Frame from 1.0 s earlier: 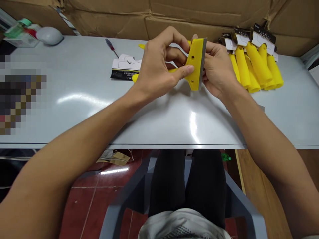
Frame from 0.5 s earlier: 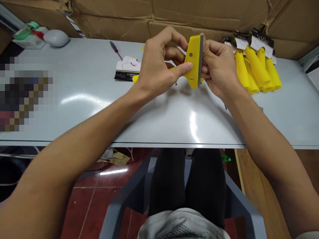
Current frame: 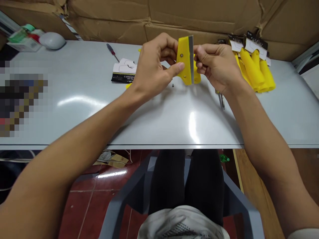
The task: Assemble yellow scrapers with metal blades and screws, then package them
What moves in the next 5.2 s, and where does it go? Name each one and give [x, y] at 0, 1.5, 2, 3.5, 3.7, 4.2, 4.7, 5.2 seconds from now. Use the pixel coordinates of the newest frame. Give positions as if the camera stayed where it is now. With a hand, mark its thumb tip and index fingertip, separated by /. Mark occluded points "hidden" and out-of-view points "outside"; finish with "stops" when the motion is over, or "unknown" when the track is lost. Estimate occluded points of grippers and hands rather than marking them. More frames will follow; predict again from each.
long-handled yellow scraper: [183, 60] [155, 37] [161, 67] [194, 72] [193, 72] [179, 79] [185, 79] [190, 80]
metal scraper blade: [191, 60] [165, 35] [179, 46] [205, 71] [204, 71] [204, 74] [201, 76] [198, 77]
left hand: [187, 68]/[178, 55] [180, 38]/[152, 34] [188, 59]/[172, 50] [208, 82]/[192, 81] [208, 81]/[193, 80] [191, 79]/[192, 78] unknown
right hand: [184, 50]/[193, 57] [190, 70]/[180, 70] [198, 43]/[197, 46] [195, 74]/[199, 79] [195, 72]/[198, 78] [193, 74]/[199, 72] [224, 63]/[224, 61] [196, 77]/[200, 79]

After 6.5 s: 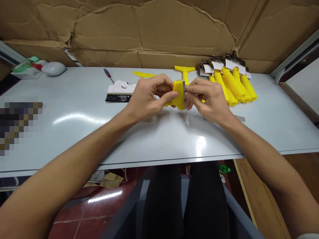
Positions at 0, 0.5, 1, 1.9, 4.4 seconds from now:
long-handled yellow scraper: [177, 95] [177, 97] [172, 91] [174, 92] [188, 114]
metal scraper blade: [184, 94] [185, 94] [181, 87] [182, 86] [197, 117]
left hand: [188, 96]/[173, 95] [188, 93]/[178, 94] [177, 89]/[176, 87] [179, 91]/[176, 87] [186, 116]/[184, 117]
right hand: [185, 94]/[179, 102] [183, 92]/[177, 98] [182, 98]/[175, 94] [175, 98]/[182, 97] [206, 73]/[230, 28]

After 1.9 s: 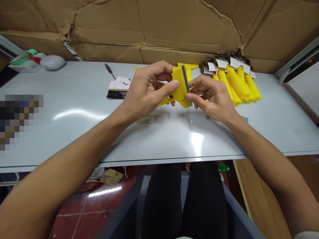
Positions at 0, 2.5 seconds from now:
long-handled yellow scraper: [178, 90] [191, 112]
metal scraper blade: [187, 84] [200, 116]
left hand: [184, 88]/[180, 85] [189, 115]/[187, 116]
right hand: [179, 96]/[185, 94] [212, 70]/[240, 22]

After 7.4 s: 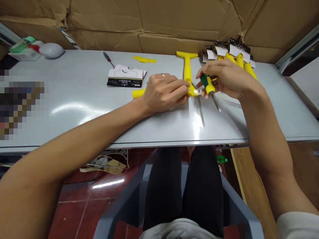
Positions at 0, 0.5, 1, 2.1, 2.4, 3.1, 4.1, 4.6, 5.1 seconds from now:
long-handled yellow scraper: hidden [192, 90] [182, 77] [171, 98] stops
metal scraper blade: hidden [196, 88] [199, 76] [193, 97] stops
green and yellow screwdriver: [210, 88] [205, 99] [206, 93] [218, 52] [218, 59] [205, 72] hidden hidden [202, 76]
right hand: [186, 68]/[192, 78] [189, 81]/[192, 85] [188, 71]/[195, 77] [208, 53]/[216, 8] [211, 44]/[241, 8] [198, 64]/[219, 32] unknown

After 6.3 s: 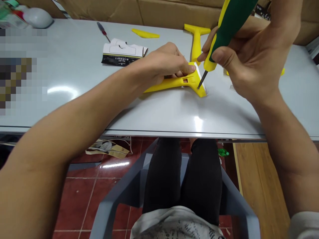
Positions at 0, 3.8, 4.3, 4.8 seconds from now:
long-handled yellow scraper: [174, 82] [205, 83] [194, 56] [198, 68]
metal scraper blade: [201, 78] [218, 80] [209, 57] [214, 63]
green and yellow screwdriver: [219, 40] outside [217, 80] [224, 81]
left hand: [201, 77]/[191, 68] [197, 87]/[195, 84] [180, 58]/[190, 56] [187, 71]/[191, 69]
right hand: [208, 55]/outside [276, 6]/outside [204, 72]/[208, 62] [209, 45]/[217, 65]

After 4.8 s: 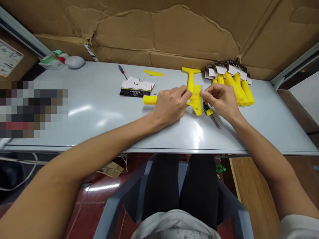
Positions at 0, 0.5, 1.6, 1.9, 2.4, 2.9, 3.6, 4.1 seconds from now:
long-handled yellow scraper: [191, 100] [194, 110] [172, 119] stops
metal scraper blade: [202, 100] [205, 108] [199, 119] stops
small metal screw: hidden hidden [164, 97] [165, 98] [171, 102] [173, 89] [195, 101] [195, 102]
left hand: [183, 101]/[187, 98] [188, 113]/[187, 108] unknown
right hand: [197, 92]/[204, 98] [197, 90]/[205, 101] [199, 91]/[207, 101] [196, 92]/[208, 102] [194, 93]/[207, 101] [196, 90]/[205, 100] [189, 101]/[191, 96] [190, 102]/[195, 100]

